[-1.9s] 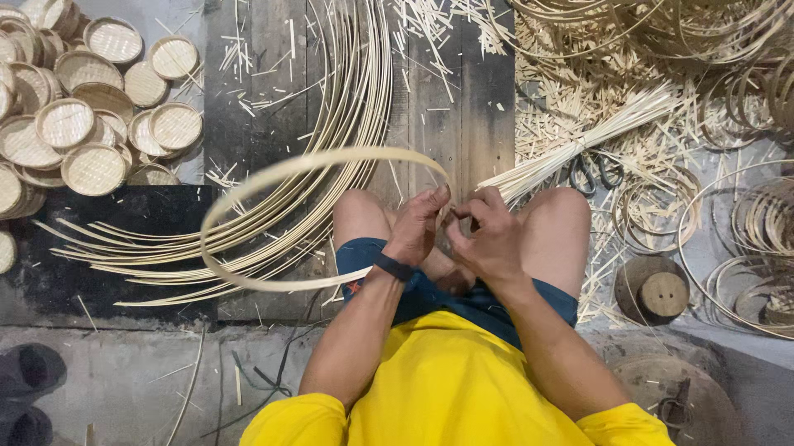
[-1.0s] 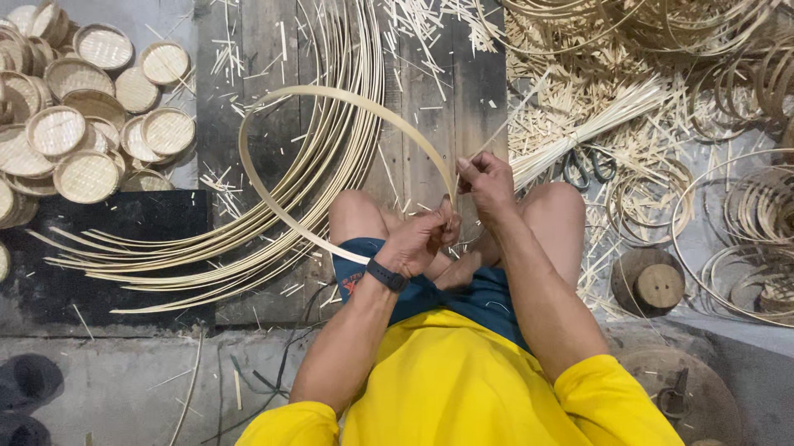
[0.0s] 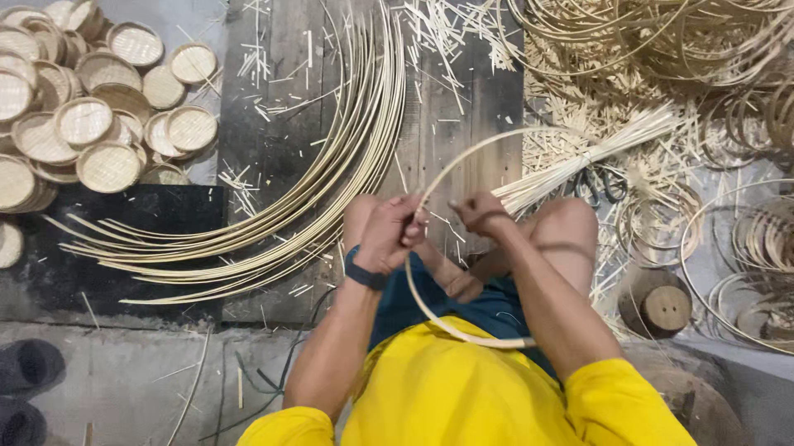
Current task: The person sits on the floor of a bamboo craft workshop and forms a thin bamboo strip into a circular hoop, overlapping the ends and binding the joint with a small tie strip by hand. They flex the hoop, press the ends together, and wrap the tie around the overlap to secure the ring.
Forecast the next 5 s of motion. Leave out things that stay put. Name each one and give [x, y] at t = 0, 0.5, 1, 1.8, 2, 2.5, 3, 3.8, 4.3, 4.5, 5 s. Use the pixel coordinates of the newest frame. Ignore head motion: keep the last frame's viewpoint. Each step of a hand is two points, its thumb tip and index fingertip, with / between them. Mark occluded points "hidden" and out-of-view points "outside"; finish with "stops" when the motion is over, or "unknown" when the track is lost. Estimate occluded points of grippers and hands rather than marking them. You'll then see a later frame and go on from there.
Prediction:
bamboo strip hoop: [515, 235] [473, 243] [469, 239] [520, 260] [522, 264] [453, 150] [461, 216] [466, 187] [456, 196] [458, 211] [778, 268]
left hand: [415, 190]/[420, 201] [382, 186]/[388, 210] [376, 185]/[381, 205] [396, 188]/[413, 234] [396, 186]/[411, 233] [321, 151]/[351, 162] [369, 140]/[382, 165] [369, 129]/[375, 154] [368, 140]/[375, 163] [375, 156]/[391, 168] [341, 200]/[346, 202]
right hand: [446, 192]/[451, 206] [562, 158]/[545, 181] [546, 157]/[551, 173] [418, 226]/[448, 207] [418, 221]/[449, 207] [609, 121]/[578, 125] [571, 148]/[563, 182] [618, 143]/[604, 182] [595, 169]/[578, 188] [584, 207]/[577, 203] [780, 171]/[755, 171]

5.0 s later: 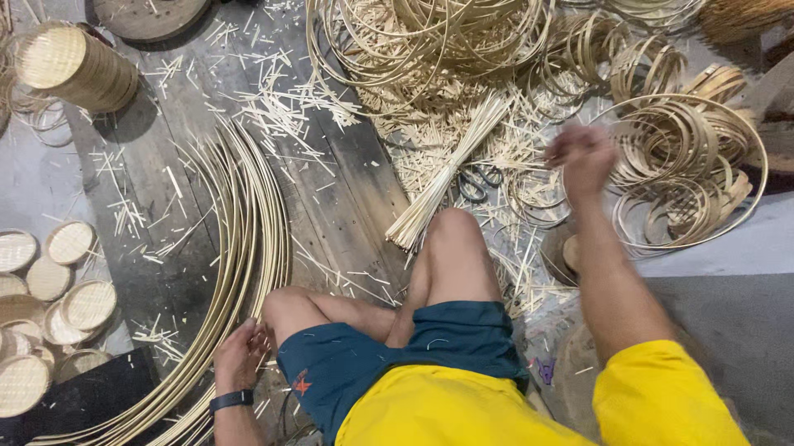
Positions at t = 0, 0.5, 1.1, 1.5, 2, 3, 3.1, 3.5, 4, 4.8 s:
long flat bamboo strip: hidden hidden hidden hidden [224, 284] [326, 321] [333, 316] [406, 303] [368, 327] [360, 321]
left hand: [253, 307]/[262, 305] [260, 330]/[245, 322] [257, 341]/[247, 328] [230, 336]/[224, 336] [210, 338]/[204, 334] [286, 366]/[290, 347] [290, 360]/[292, 343] [110, 442]/outside [57, 400]/[76, 390] [344, 284]/[352, 297]
right hand: [571, 122]/[557, 129] [424, 261]/[430, 258] [381, 295]/[392, 292] [369, 286]/[377, 286] [367, 273]/[362, 264] [516, 145]/[497, 133] [528, 145]/[529, 129] [602, 215]/[611, 203] [532, 182]/[525, 162] [399, 278]/[359, 292]

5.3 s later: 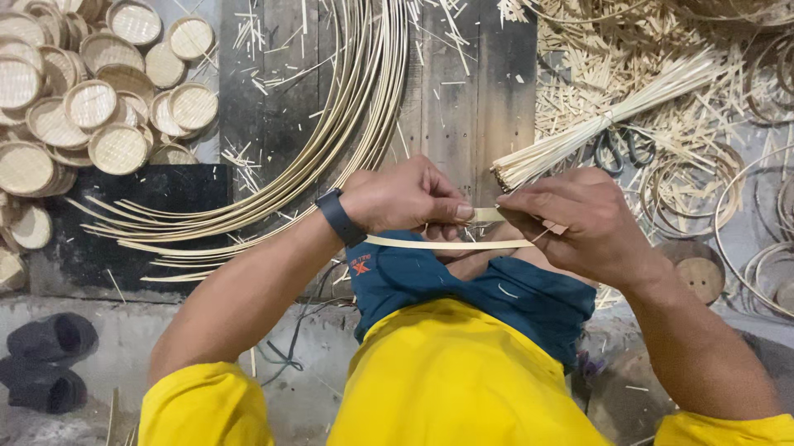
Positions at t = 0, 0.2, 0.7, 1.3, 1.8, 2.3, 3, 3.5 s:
long flat bamboo strip: [471, 233] [477, 234] [479, 238] [482, 238] [508, 222] [510, 219] [503, 226] [506, 225]
short bamboo tie strip: [541, 234] [537, 241] [528, 254] [501, 256] [451, 229] [472, 242] [460, 247] [456, 218]
left hand: [469, 213]/[467, 227] [463, 217]/[468, 227] [461, 232]/[460, 240] [458, 233]/[460, 242] [435, 226]/[443, 231] [444, 231]/[451, 242] [448, 237]/[455, 248] [454, 238]/[446, 257]
right hand: [508, 223]/[503, 205] [507, 226]/[504, 216] [514, 240]/[503, 226] [473, 247]/[480, 233] [532, 240]/[540, 200] [476, 258]/[476, 261] [467, 259]/[470, 269] [458, 189]/[460, 193]

